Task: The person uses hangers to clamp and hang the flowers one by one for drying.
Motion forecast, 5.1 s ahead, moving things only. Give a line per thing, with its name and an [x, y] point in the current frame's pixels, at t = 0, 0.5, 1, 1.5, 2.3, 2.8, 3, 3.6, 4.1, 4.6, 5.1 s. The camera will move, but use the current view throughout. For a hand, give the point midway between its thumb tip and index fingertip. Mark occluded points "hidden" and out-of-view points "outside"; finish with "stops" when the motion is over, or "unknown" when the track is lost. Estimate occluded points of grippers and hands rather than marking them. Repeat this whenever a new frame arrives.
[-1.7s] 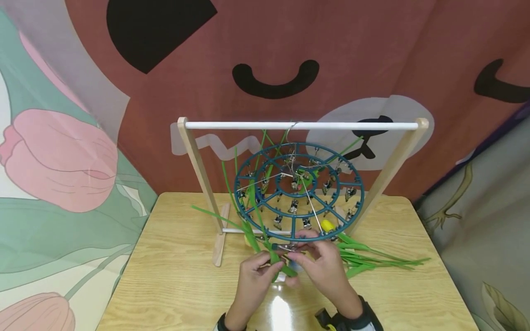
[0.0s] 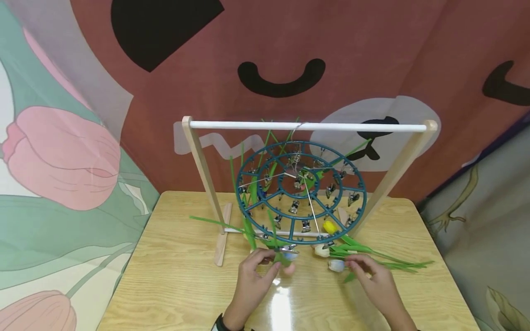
pink tulip: [381, 263] [381, 263] [373, 264] [372, 266] [355, 276] [335, 280] [326, 275] [297, 267] [299, 266] [292, 261] [288, 257]
left hand: [282, 261] [280, 266] [286, 287] [293, 296] [328, 287] [321, 283] [317, 278] [310, 278] [308, 275] [306, 274] [298, 265]
right hand: [351, 260] [393, 263] [390, 269] [392, 271] [364, 278] [344, 272] [349, 287] [326, 285] [319, 283] [310, 282] [338, 248]

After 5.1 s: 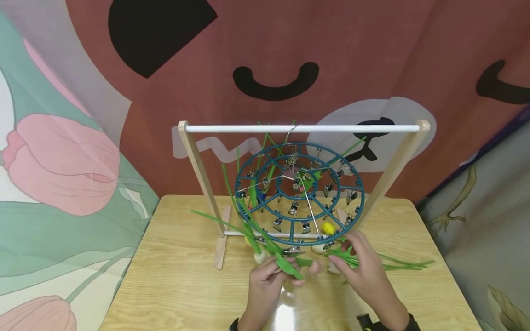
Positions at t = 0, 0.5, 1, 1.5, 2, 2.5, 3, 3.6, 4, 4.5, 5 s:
pink tulip: [279, 257] [288, 257] [289, 259] [286, 258] [285, 258] [286, 260] [291, 259] [288, 259] [302, 257] stops
left hand: [296, 266] [306, 273] [306, 272] [304, 271] [306, 270] [307, 269] [301, 268] [298, 274] [291, 272] [282, 278] [297, 297]
right hand: [336, 248] [323, 247] [328, 253] [321, 260] [309, 258] [303, 259] [312, 257] [381, 253] [394, 262] [393, 264] [399, 264]

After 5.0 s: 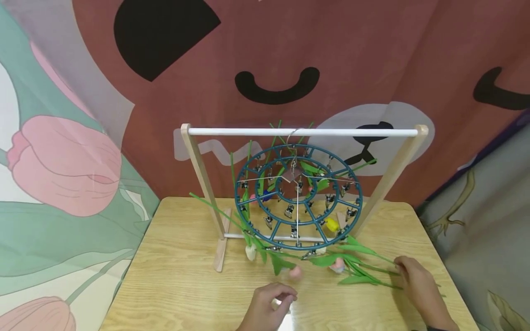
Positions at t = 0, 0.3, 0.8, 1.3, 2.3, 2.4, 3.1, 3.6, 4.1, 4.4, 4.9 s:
yellow tulip: [374, 254] [386, 253] [396, 255] [391, 268] [412, 272] [401, 272] [360, 269] [351, 264] [326, 258] [313, 254] [305, 261]
left hand: [298, 299] [306, 305] [319, 304] [306, 290] [307, 269] [307, 269] [317, 279] [307, 278] stops
right hand: [398, 266] [410, 264] [424, 269] [427, 275] [442, 276] [430, 277] [362, 268] [374, 272] [389, 239] [354, 241] [338, 239]

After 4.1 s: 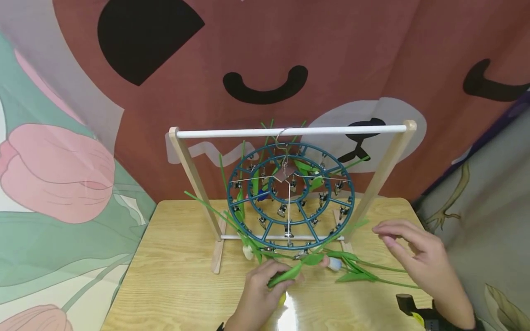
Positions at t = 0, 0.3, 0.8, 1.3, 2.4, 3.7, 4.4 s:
yellow tulip: [309, 258] [296, 256] [291, 262] [286, 260] [276, 254] [284, 261] [293, 261]
left hand: [298, 280] [299, 279] [298, 276] [299, 274] [295, 259] [299, 278] [298, 267]
right hand: [381, 236] [347, 239] [332, 237] [323, 243] [327, 250] [303, 259] [306, 252]

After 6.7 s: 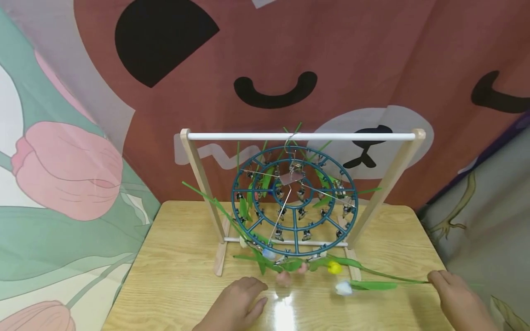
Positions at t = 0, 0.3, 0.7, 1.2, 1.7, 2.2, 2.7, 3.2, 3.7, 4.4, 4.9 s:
light blue tulip: [402, 284] [405, 269] [392, 261] [366, 255] [348, 251] [330, 252] [317, 260] [300, 263] [300, 268] [289, 265] [289, 265]
left hand: [269, 295] [281, 296] [327, 309] [336, 272] [333, 269] [334, 267] [327, 268] [320, 273] [320, 278] [308, 276] [310, 274]
right hand: [435, 284] [444, 281] [429, 267] [393, 252] [368, 246] [362, 251] [341, 237] [336, 256] [320, 257] [310, 263] [310, 264]

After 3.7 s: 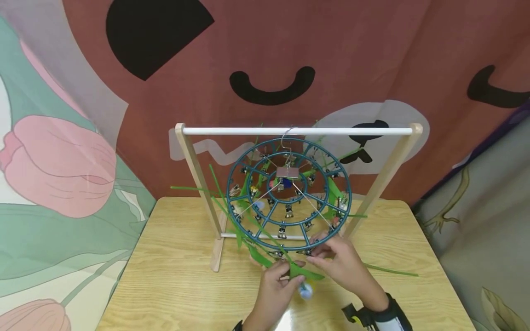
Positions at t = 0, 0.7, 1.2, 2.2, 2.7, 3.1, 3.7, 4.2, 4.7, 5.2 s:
light blue tulip: [289, 262] [279, 259] [278, 259] [271, 260] [251, 260] [239, 251] [235, 246] [239, 242] [255, 246] [255, 246]
white tulip: [368, 267] [368, 267] [368, 267] [368, 267] [368, 267] [368, 267] [368, 267] [356, 262] [360, 266] [359, 265]
left hand: [308, 273] [297, 270] [299, 268] [290, 269] [270, 271] [255, 260] [251, 252] [251, 252] [251, 260] [300, 279]
right hand: [310, 252] [299, 257] [299, 258] [308, 261] [331, 264] [337, 264] [354, 265] [383, 272] [388, 278] [388, 271]

